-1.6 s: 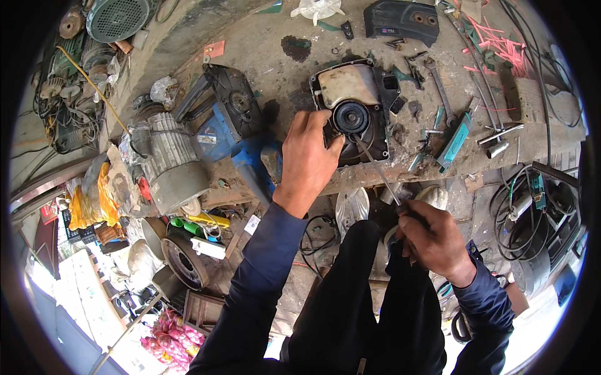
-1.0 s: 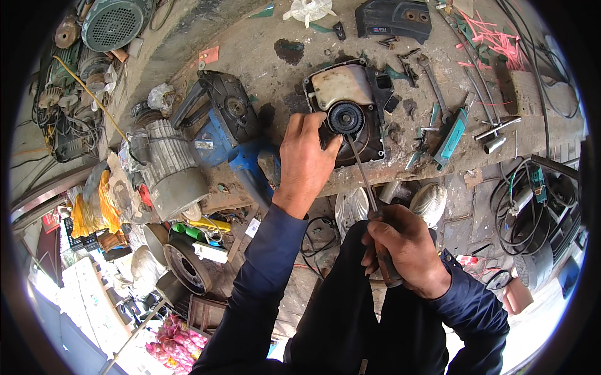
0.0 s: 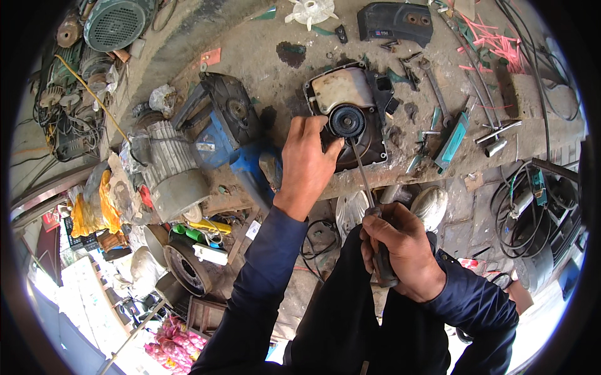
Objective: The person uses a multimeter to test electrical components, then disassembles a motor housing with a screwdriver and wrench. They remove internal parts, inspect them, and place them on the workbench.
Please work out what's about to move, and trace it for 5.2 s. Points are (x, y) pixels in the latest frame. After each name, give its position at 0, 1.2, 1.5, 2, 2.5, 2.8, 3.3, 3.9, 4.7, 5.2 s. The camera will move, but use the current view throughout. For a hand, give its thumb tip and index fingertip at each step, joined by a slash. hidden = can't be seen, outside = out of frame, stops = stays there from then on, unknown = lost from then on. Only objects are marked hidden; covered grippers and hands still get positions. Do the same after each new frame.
orange-handled flathead screwdriver: (369, 198) (329, 185) (303, 194) (291, 197) (276, 179) (271, 171) (266, 159) (267, 155) (271, 146) (285, 138)
thin metal pry bar: (481, 98) (481, 98) (481, 98) (482, 105) (515, 154) (511, 155) (435, 140) (392, 120) (376, 117) (366, 120)
left hand: (337, 144)/(323, 121) (332, 230)/(331, 216) (292, 245)/(294, 229) (271, 231)/(266, 223) (254, 211)/(248, 203) (246, 196)/(241, 188) (237, 180)/(235, 171) (238, 171)/(233, 168) (244, 161)/(229, 160) (258, 159)/(239, 160)
right hand: (368, 218)/(371, 221) (439, 175)/(436, 164) (502, 146)/(505, 139) (499, 141)/(506, 135) (540, 182)/(535, 169) (540, 190)/(537, 173) (477, 147)/(460, 131) (437, 117)/(421, 113) (417, 112)/(402, 108) (411, 119)/(399, 113)

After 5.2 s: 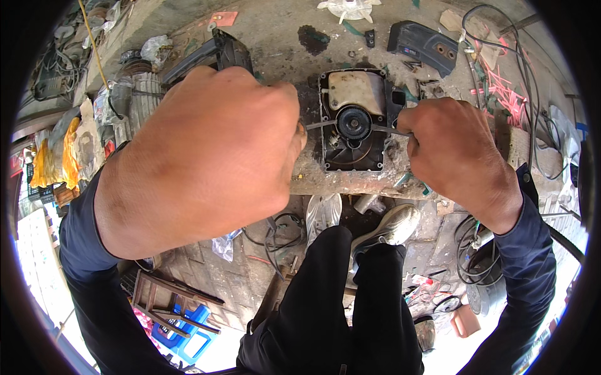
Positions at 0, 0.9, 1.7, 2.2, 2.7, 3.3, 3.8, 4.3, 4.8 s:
orange-handled flathead screwdriver: (315, 125) (271, 138) (272, 141) (276, 144) (289, 153) (329, 139) (287, 138) (280, 150) (281, 151)
thin metal pry bar: (394, 131) (419, 141) (417, 143) (415, 146) (412, 144) (412, 143) (417, 141) (414, 144) (468, 146)
left hand: (276, 139)/(255, 135) (232, 150)/(225, 147) (231, 152)/(224, 151) (234, 161)/(230, 150) (250, 179)/(243, 162) (285, 200)/(280, 187) (247, 156)/(238, 147) (245, 163)/(242, 158) (247, 164)/(242, 161)
right hand: (425, 141)/(414, 131) (442, 152)/(431, 139) (440, 149)/(431, 141) (440, 156)/(432, 147) (440, 155)/(432, 146) (440, 152)/(432, 143) (441, 153)/(433, 142) (433, 157)/(426, 147) (475, 156)/(474, 146)

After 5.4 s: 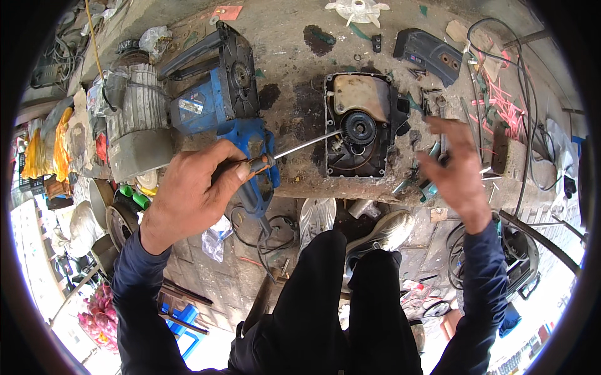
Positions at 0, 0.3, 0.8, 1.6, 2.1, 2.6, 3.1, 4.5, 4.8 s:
orange-handled flathead screwdriver: (279, 156) (261, 173) (256, 206) (256, 205) (264, 210) (305, 226) (293, 216) (298, 218) (364, 227)
round black gear: (360, 128) (359, 129) (360, 128) (364, 125) (411, 96) (478, 136) (490, 133) (514, 162) (514, 162)
left hand: (240, 168)/(237, 166) (218, 193)/(213, 190) (221, 226)/(218, 222) (222, 226)/(219, 220) (227, 230)/(227, 226) (261, 249)/(263, 243) (252, 242)/(254, 235) (262, 248)/(269, 237) (326, 250)/(329, 239)
right hand: (429, 156)/(433, 123) (368, 142)/(364, 102) (370, 145)/(360, 111) (373, 138)/(365, 108) (418, 114)/(417, 79) (471, 151)/(480, 129) (486, 148)/(497, 124) (484, 193)/(484, 183) (358, 243)/(353, 225)

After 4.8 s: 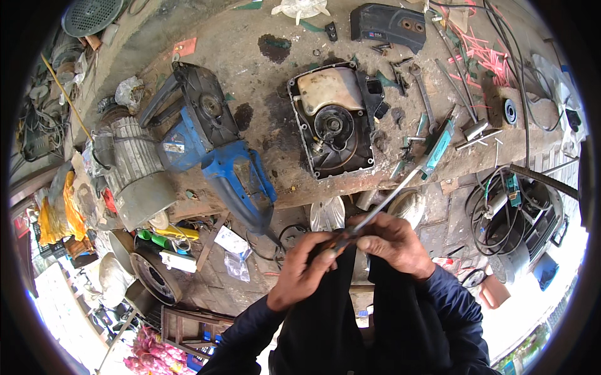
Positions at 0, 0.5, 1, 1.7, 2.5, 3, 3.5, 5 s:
orange-handled flathead screwdriver: (366, 221) (422, 226) (464, 226) (270, 186) (268, 184) (268, 180) (315, 180) (436, 215)
left hand: (333, 252)/(335, 240) (379, 242)/(380, 227) (376, 242)/(371, 220) (312, 228)/(307, 220) (309, 228)/(303, 219) (306, 229)/(304, 218) (320, 226)/(316, 217) (405, 254)/(397, 234)
right hand: (363, 238)/(356, 221) (413, 231)/(413, 223) (456, 219)/(451, 223) (347, 137)/(351, 133) (344, 137)/(348, 134) (422, 162)/(426, 165) (486, 174)/(488, 178) (417, 228)/(414, 221)

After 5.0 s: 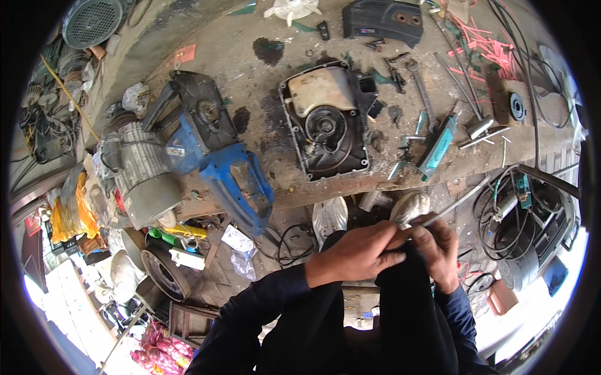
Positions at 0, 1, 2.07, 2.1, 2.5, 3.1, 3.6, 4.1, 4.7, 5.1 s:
orange-handled flathead screwdriver: (434, 219) (443, 205) stops
black housing with cream oil tank: (325, 120) (325, 120) (338, 146) (338, 147) (335, 146) (344, 150) (341, 151) (345, 152) stops
left hand: (402, 258)/(395, 237) (303, 159)/(307, 154) (298, 200)/(307, 180) (299, 201)/(308, 180) (301, 201)/(309, 181) (306, 201)/(315, 184) stops
right hand: (417, 231)/(415, 224) (435, 221)/(437, 217) (367, 166)/(347, 157) (366, 165)/(347, 158) (358, 159)/(343, 156) (363, 163)/(345, 160) (369, 164)/(350, 159) (364, 160)/(344, 159) (360, 162)/(337, 160) (368, 160)/(342, 158)

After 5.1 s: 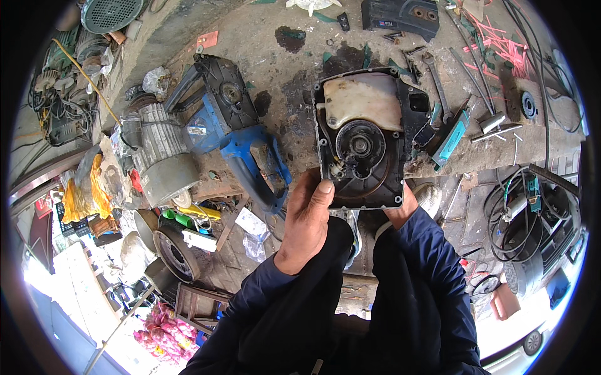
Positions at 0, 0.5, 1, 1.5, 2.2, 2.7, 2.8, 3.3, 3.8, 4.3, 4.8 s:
black housing with cream oil tank: (362, 138) (363, 138) (367, 141) (368, 140) (364, 139) (358, 134) (356, 134) (350, 132) (353, 131) (355, 132) (343, 120)
left hand: (323, 183)/(332, 169) (323, 183)/(334, 168) (325, 184)/(335, 167) (326, 185)/(337, 168) (325, 184)/(337, 168) (321, 181)/(332, 165) (319, 179)/(332, 165) (316, 178)/(329, 160) (320, 179)/(330, 162) (322, 176)/(332, 166) (320, 169)/(324, 154)
right hand: (383, 147)/(358, 144) (377, 145)/(355, 144) (384, 145)/(360, 141) (385, 150)/(364, 145) (380, 156)/(364, 150) (377, 148)/(359, 144) (379, 146)/(360, 142) (374, 143)/(355, 139) (374, 142)/(357, 138) (371, 142)/(353, 140) (371, 153)/(353, 159)

